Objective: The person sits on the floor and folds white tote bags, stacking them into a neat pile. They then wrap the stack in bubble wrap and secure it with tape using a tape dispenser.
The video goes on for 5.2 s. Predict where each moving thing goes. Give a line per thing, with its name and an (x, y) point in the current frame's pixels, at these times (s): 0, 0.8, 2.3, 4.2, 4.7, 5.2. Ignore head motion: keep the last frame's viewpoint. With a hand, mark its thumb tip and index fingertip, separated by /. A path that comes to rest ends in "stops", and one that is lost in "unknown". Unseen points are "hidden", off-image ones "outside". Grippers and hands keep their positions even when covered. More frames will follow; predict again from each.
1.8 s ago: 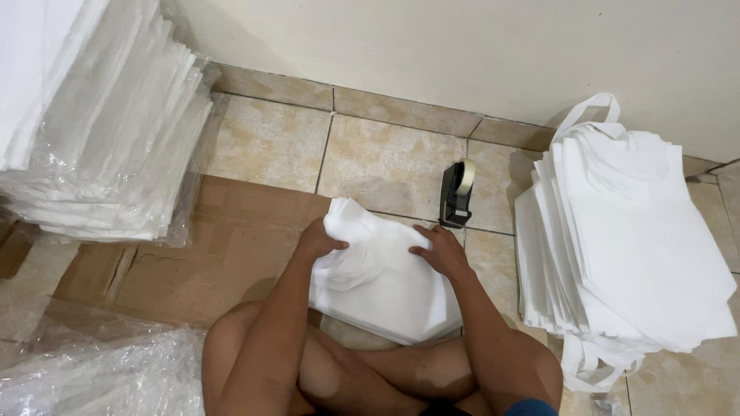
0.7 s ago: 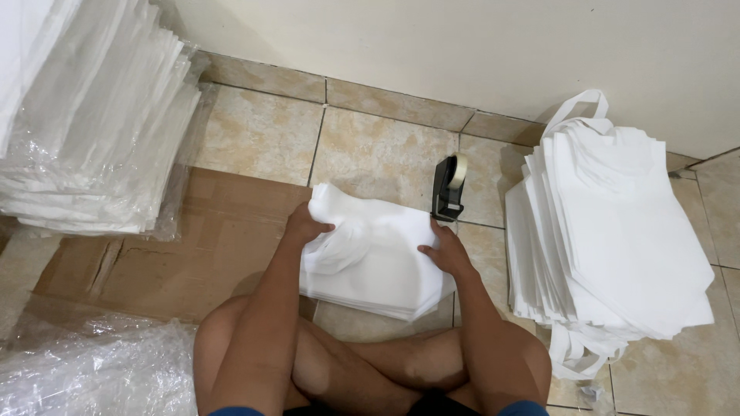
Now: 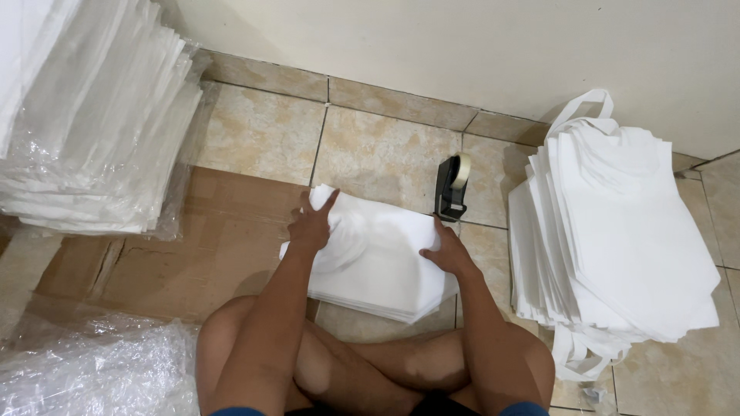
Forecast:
white tote bag: (632, 225) (632, 225) (632, 225) (610, 372) (468, 313) (383, 153)
left hand: (327, 228)/(332, 192) (333, 219)/(336, 201) (371, 210)/(358, 193) (492, 306)/(486, 268) (403, 303)/(415, 291) (364, 190)/(357, 159)
right hand: (420, 249)/(435, 215) (418, 249)/(434, 211) (503, 243)/(510, 225) unknown

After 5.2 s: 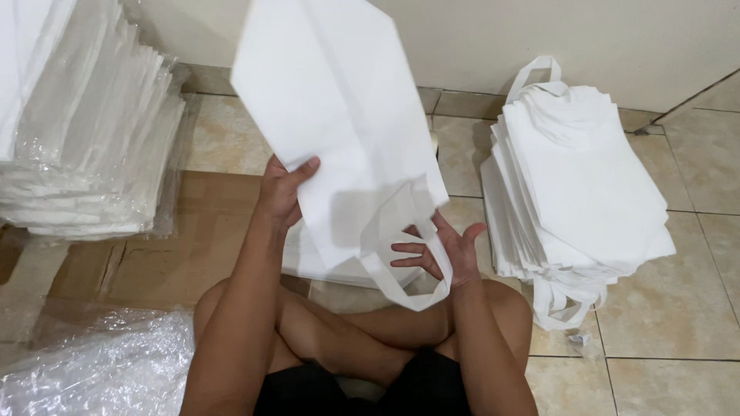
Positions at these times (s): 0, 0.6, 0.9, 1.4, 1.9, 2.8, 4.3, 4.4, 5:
white tote bag: (341, 133) (311, 161) (324, 174) (359, 184) (354, 227) (353, 235) stops
white tote bag: (590, 176) (590, 176) (590, 176) (590, 176) (590, 176) (590, 176) (514, 190) (515, 222) (376, 180)
left hand: (322, 163)/(314, 138) (278, 183)/(263, 155) (274, 188)/(264, 162) (292, 190)/(283, 168) (290, 229)/(271, 204) (306, 246)/(297, 239) (359, 217)/(370, 208) (356, 215)/(364, 202) (323, 178)/(316, 172)
right hand: (484, 224)/(429, 199) (490, 218)/(447, 196) (433, 217)/(409, 206) (420, 210)/(434, 192) (410, 225)/(432, 200) (423, 231)/(421, 216) (605, 247)/(588, 237) (605, 236)/(594, 239) (453, 212)/(435, 203)

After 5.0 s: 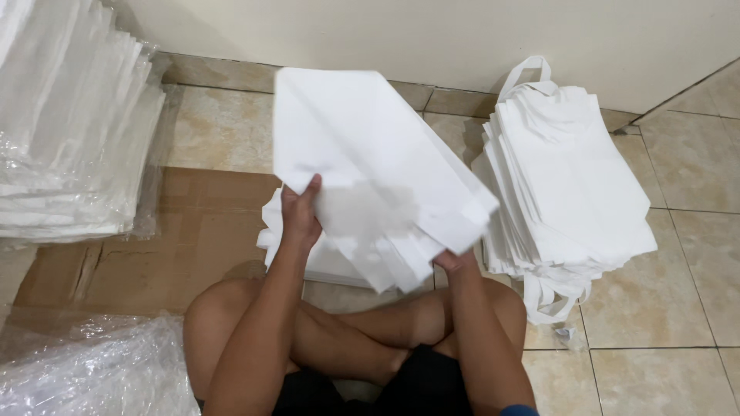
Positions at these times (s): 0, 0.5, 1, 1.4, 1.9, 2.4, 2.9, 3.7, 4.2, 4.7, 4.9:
white tote bag: (376, 176) (353, 207) (359, 229) (355, 230) (360, 230) (360, 230) (360, 230) hidden hidden hidden hidden
white tote bag: (572, 173) (572, 173) (572, 173) (572, 173) (572, 173) (572, 173) (622, 191) (476, 253) (362, 202) (359, 225) (361, 224)
left hand: (321, 173)/(312, 166) (287, 201)/(274, 191) (284, 233)/(278, 230) (284, 238)/(256, 207) (359, 216)/(355, 196) (523, 254)/(527, 229) (553, 222)/(520, 200) (397, 212)/(431, 184) (310, 146)/(301, 129) (313, 186)/(314, 181) (316, 187)/(315, 177)
right hand: (452, 208)/(434, 199) (420, 218)/(430, 201) (416, 242)/(430, 227) (412, 242)/(427, 228) (448, 233)/(453, 223) (572, 246)/(583, 227) (565, 252)/(562, 251) (533, 239)/(537, 226) (429, 213)/(427, 205) (418, 239)/(431, 232) (421, 238)/(433, 231)

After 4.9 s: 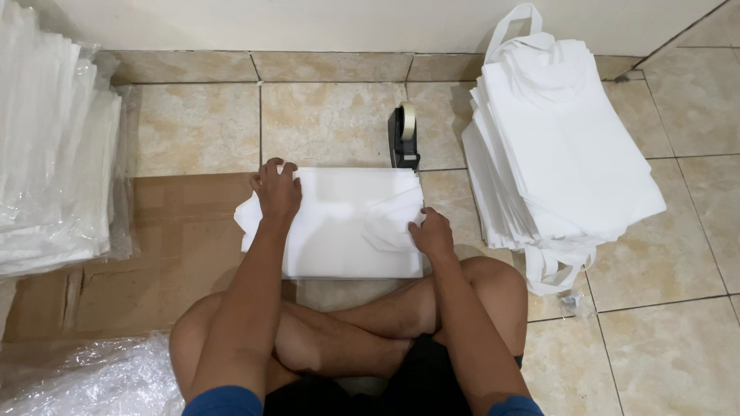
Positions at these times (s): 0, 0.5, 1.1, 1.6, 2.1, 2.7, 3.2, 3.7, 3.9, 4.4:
white tote bag: (342, 222) (384, 226) (384, 226) (384, 226) (384, 226) hidden hidden hidden hidden hidden
white tote bag: (569, 131) (569, 131) (569, 131) (571, 179) (499, 241) (372, 199) (342, 215) (341, 224) (357, 225) (415, 216)
left hand: (295, 182)/(293, 171) (408, 192)/(406, 181) (557, 199)/(530, 174) (537, 183)/(508, 161) (492, 209)/(521, 181) (279, 174)/(275, 149) (255, 209)/(251, 199) (258, 222)/(229, 197) (274, 203)/(242, 174) (467, 191)/(460, 177)
right hand: (412, 223)/(425, 213) (530, 208)/(534, 196) (563, 220)/(564, 209) (539, 245)/(533, 242) (652, 221)/(658, 212) (467, 186)/(465, 189) (418, 202)/(423, 202) (411, 213)/(424, 207) (427, 208)/(434, 198) (518, 207)/(530, 178)

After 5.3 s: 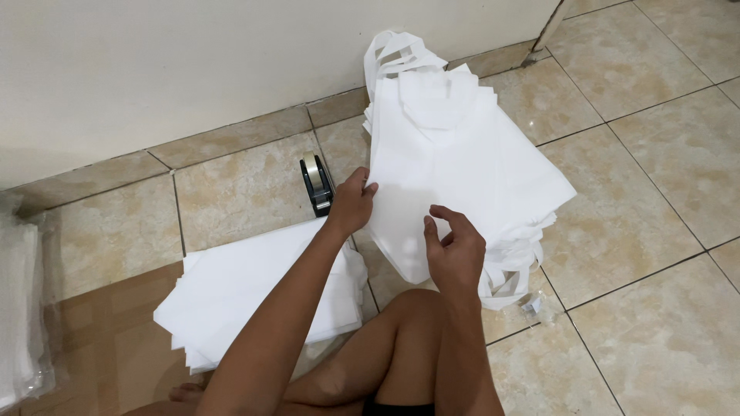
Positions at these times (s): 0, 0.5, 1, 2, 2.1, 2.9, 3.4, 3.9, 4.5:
white tote bag: (434, 173) (422, 191) (399, 165) (306, 251) (282, 272) (234, 303) (242, 307) (216, 329) (216, 329)
white tote bag: hidden hidden hidden (354, 175) (354, 175) (354, 175) (354, 175) (355, 191) (309, 229)
left hand: (373, 183)/(375, 182) (358, 164)/(361, 167) (330, 150)/(333, 152) (230, 226)/(246, 234) (199, 244)/(216, 238) (193, 280)/(183, 263) (202, 284)/(189, 265) (263, 313)/(258, 276) (189, 259)/(211, 253)
right hand: (430, 220)/(434, 209) (440, 218)/(440, 210) (459, 226)/(458, 208) (434, 243)/(446, 213) (415, 252)/(416, 225) (317, 269)/(326, 260) (336, 253)/(349, 250) (369, 221)/(388, 206) (328, 280)/(353, 257)

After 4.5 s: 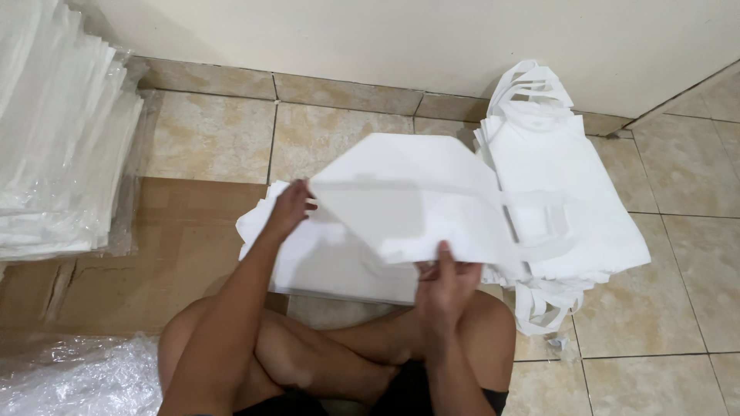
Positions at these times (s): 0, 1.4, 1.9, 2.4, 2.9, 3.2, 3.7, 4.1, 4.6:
white tote bag: (410, 199) (314, 231) (304, 221) (306, 219) (324, 225) (323, 222) stops
left hand: (305, 183)/(312, 185) (361, 211)/(351, 214) (351, 210)/(352, 196) (352, 208)/(337, 183) (415, 234)/(382, 221) (365, 223)/(352, 213) (357, 211)/(338, 197) (375, 213)/(353, 204) (373, 222)/(348, 203)
right hand: (440, 247)/(466, 236) (365, 252)/(376, 243) (383, 273)/(390, 237) (391, 276)/(401, 250) (398, 264)/(395, 242) (435, 240)/(430, 233) (399, 260)/(397, 244) (418, 249)/(414, 235) (424, 244)/(417, 232)

